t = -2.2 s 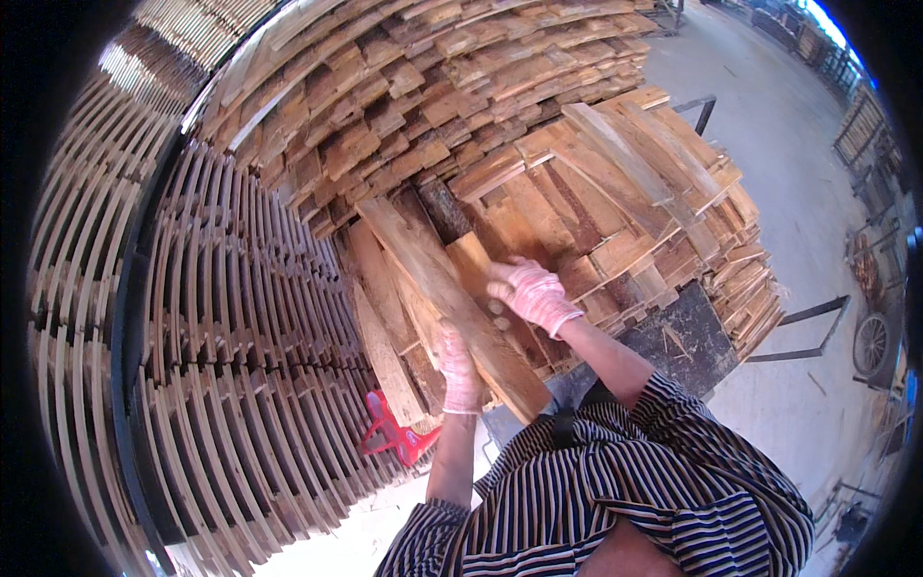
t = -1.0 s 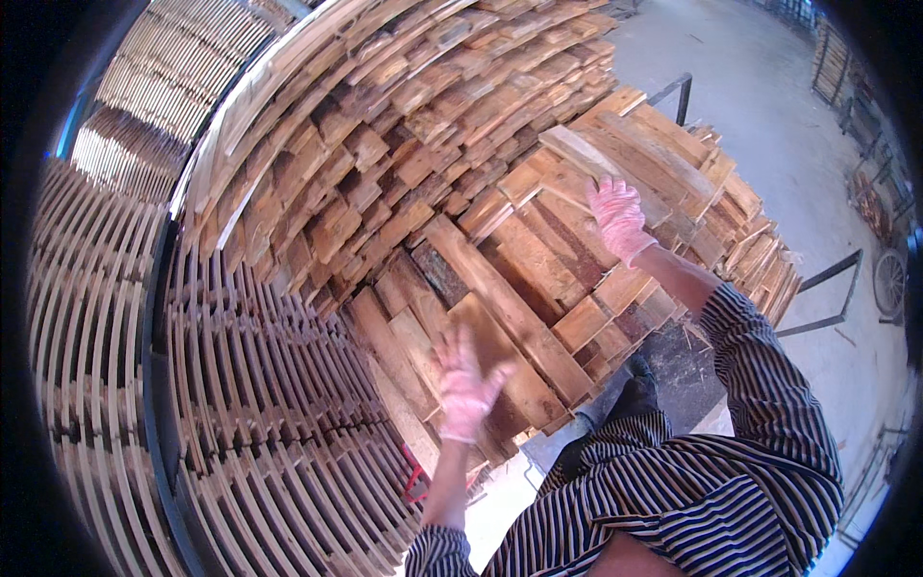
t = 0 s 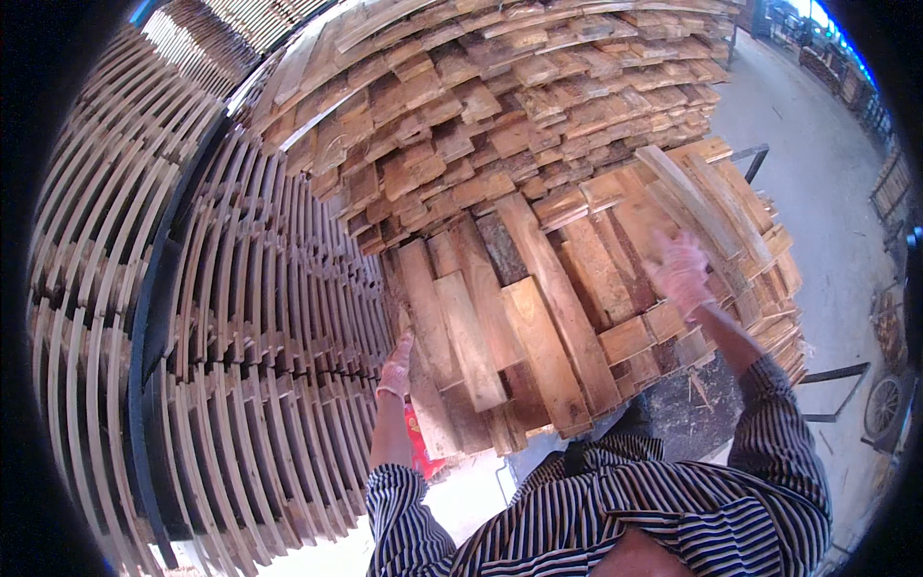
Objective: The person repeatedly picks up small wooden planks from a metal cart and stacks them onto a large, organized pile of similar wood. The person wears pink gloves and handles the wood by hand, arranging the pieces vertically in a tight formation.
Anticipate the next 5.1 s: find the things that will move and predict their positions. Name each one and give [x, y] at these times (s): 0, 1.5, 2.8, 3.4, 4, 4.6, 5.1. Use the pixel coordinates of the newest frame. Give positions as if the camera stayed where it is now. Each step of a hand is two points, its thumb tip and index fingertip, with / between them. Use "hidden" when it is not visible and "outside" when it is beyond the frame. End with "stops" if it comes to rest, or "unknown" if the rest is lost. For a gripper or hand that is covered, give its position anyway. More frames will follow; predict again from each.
long narrow brown plank: hidden hidden [835, 233] [770, 247] [810, 262] [761, 263] [783, 275]
pale knotty plank: hidden hidden hidden [781, 253] [781, 253] [728, 258] [770, 271]
left hand: [405, 341]/[404, 338] [388, 347]/[380, 339] [787, 372]/[780, 370] [749, 286]/[737, 263] [783, 327]/[774, 320] [700, 283]/[695, 272] [752, 309]/[737, 310]
right hand: [642, 266]/[650, 230] [668, 210]/[689, 187] [821, 287]/[822, 281] [784, 367]/[778, 371] [789, 291]/[774, 295] [737, 264]/[745, 282] [764, 298]/[754, 303]

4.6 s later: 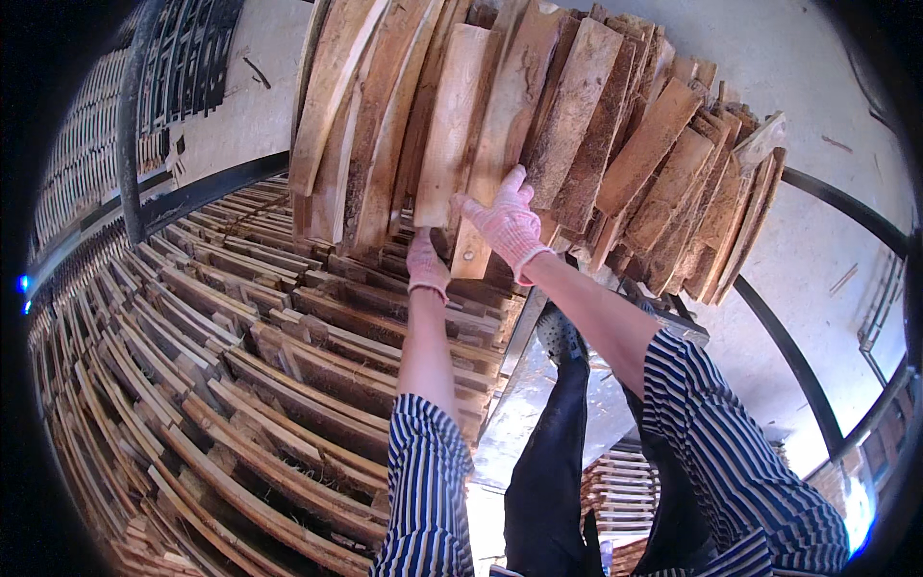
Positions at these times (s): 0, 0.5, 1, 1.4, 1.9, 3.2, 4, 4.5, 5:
long narrow brown plank: [505, 144] [622, 142] [585, 147] [850, 397] hidden outside stops
pale knotty plank: [453, 130] [554, 147] [530, 139] [639, 286] [794, 524] outside outside outside outside
short tan plank: hidden [513, 138] [481, 147] [588, 296] [710, 513] outside outside outside outside
long tan plank: hidden hidden hidden [624, 273] [764, 447] outside outside outside outside
left hand: [448, 239]/[427, 218] [574, 271]/[546, 269] [509, 197]/[474, 209] [604, 327]/[614, 316] [670, 575]/[632, 540] outside outside outside outside
right hand: [453, 201]/[524, 169] [597, 200]/[585, 198] [523, 222]/[578, 190] [650, 340]/[624, 308] [712, 566]/[697, 474] outside outside outside outside

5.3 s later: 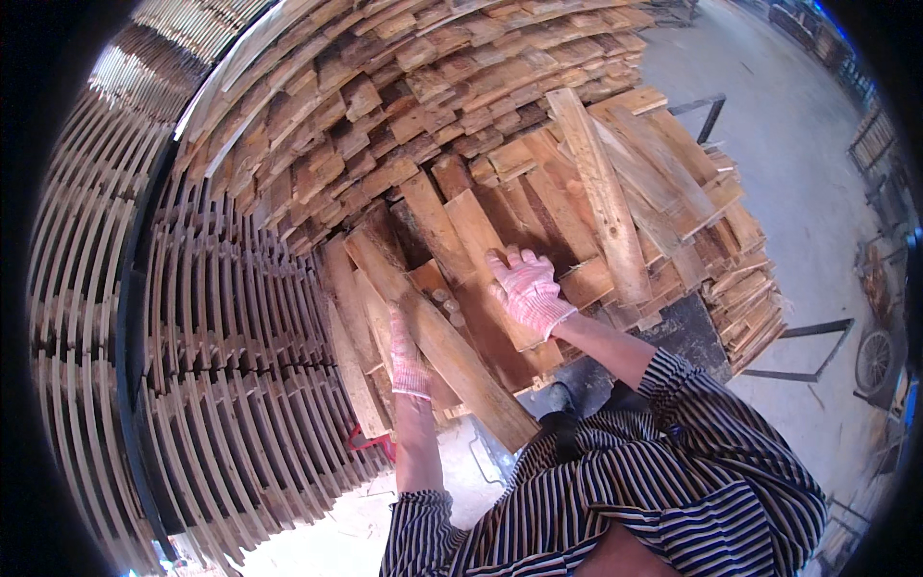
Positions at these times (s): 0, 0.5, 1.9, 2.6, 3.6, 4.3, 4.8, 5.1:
long tan plank: [440, 339] [532, 264] hidden hidden hidden hidden hidden hidden
yellowish plank with dark bark: hidden hidden hidden hidden [720, 189] [725, 192] [737, 201] [733, 195]
left hand: [393, 302]/[430, 293] [441, 234]/[419, 230] [462, 234]/[428, 211] [580, 189]/[568, 193] [700, 206]/[685, 233] [684, 206]/[677, 220] [673, 184]/[658, 203] [672, 200]/[670, 213]
right hand: [494, 289]/[493, 252] [514, 275]/[526, 233] [587, 210]/[589, 186] [623, 175]/[617, 143] [768, 310]/[762, 317] [726, 233]/[727, 239] [721, 221]/[716, 228] [704, 213]/[710, 219]

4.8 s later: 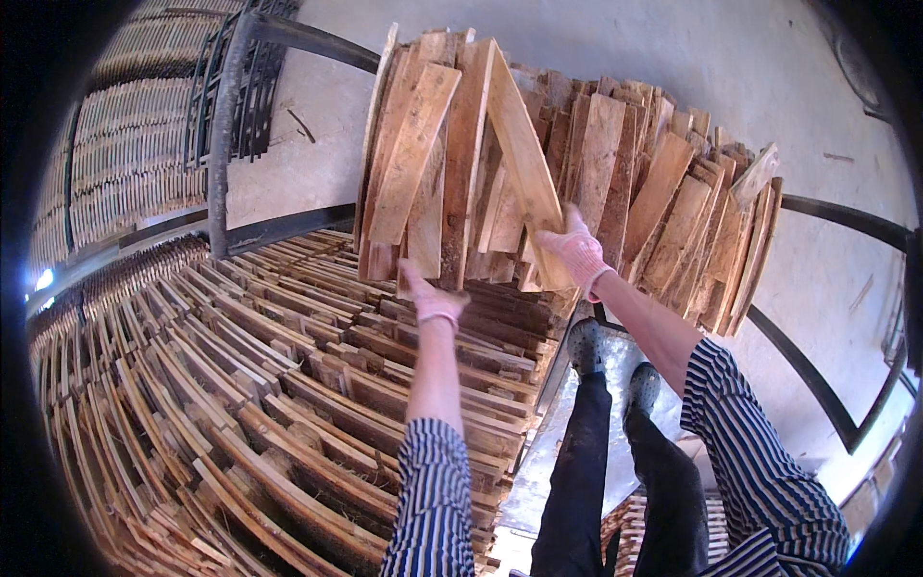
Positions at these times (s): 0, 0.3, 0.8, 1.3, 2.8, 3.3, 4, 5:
yellowish plank with dark bark: [526, 166] [501, 171] [566, 134] [560, 131] hidden hidden outside outside
wide brown plank: [427, 202] [454, 210] [549, 184] [538, 177] hidden hidden outside outside
long reddish plank: [464, 159] [464, 159] [523, 163] [540, 161] outside outside outside outside
left hand: [397, 260]/[425, 274] [429, 264]/[455, 266] [555, 262]/[589, 275] [553, 270]/[535, 255] outside outside outside outside
right hand: [538, 218]/[547, 213] [491, 244]/[521, 211] [606, 194]/[600, 164] [565, 224]/[582, 150] unknown

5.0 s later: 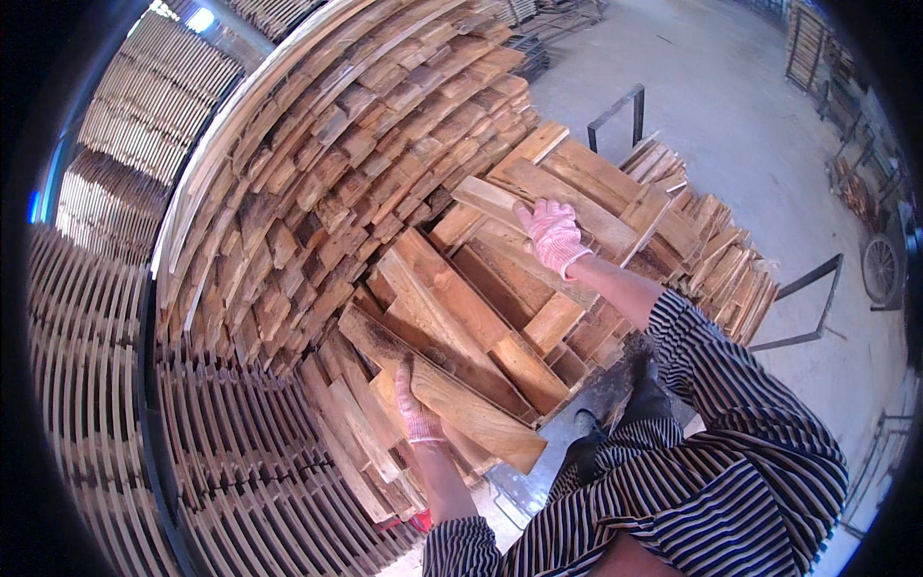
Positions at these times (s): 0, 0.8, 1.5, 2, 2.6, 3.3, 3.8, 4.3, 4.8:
wide brown plank: [440, 387] [452, 356] [454, 346] [451, 345] [447, 346] [450, 322] stops
pale whitish plank: [526, 224] [478, 280] [515, 294] [522, 305] stops
brown plank with dark end: hidden hidden [539, 258] [537, 254] [554, 233] [555, 266] [525, 270] stops
left hand: [404, 364]/[415, 350] [385, 346]/[416, 321] [409, 327]/[440, 315] [406, 327]/[446, 314] [397, 334]/[438, 315] [525, 264]/[544, 256] [502, 290]/[472, 266] [490, 284]/[462, 260] [492, 265]/[468, 236]
right hand: [536, 239]/[525, 208] [500, 325]/[483, 265] [500, 310]/[496, 272] [536, 264]/[533, 251] [555, 238]/[544, 215] [515, 256]/[499, 214] [498, 212]/[503, 198] [518, 212]/[528, 191] [485, 252]/[493, 235]

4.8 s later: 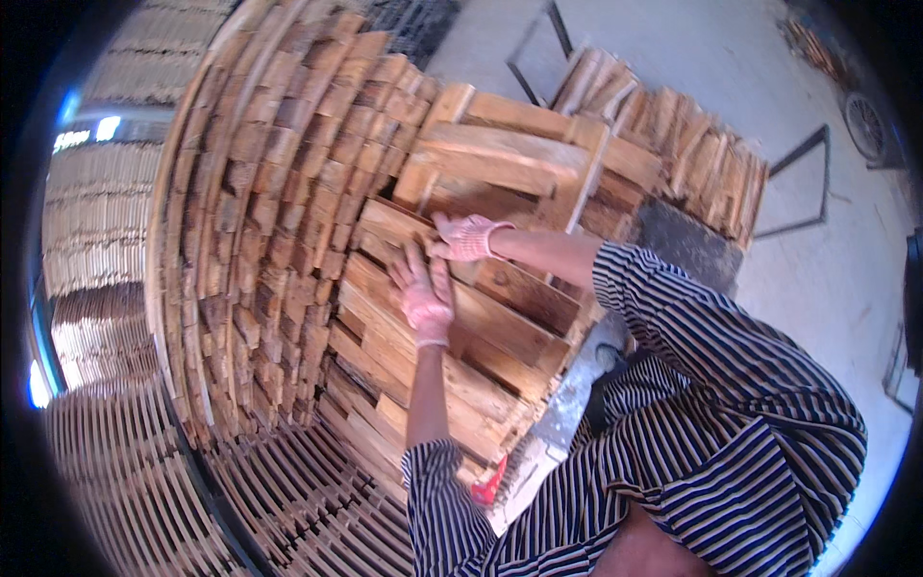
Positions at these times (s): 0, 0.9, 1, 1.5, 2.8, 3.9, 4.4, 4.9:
short pale-edged plank: hidden [606, 96] [606, 96] [606, 96] [675, 150] [704, 119] [673, 68] [524, 158]
long pale-edged plank: hidden hidden hidden [657, 58] [604, 108] [694, 125] [670, 102] [565, 198]
left hand: [441, 262]/[408, 241] [450, 236]/[438, 226] [443, 237]/[427, 226] [713, 165]/[696, 160] [614, 127]/[595, 121] [719, 142]/[700, 135] [671, 39]/[651, 53] [491, 131]/[501, 135]
right hand: [430, 251]/[435, 227] [602, 304]/[606, 255] [619, 288]/[623, 242] [717, 189]/[722, 176] [666, 154]/[669, 160] [697, 117]/[692, 128] [725, 95]/[697, 69] [605, 168]/[557, 112]

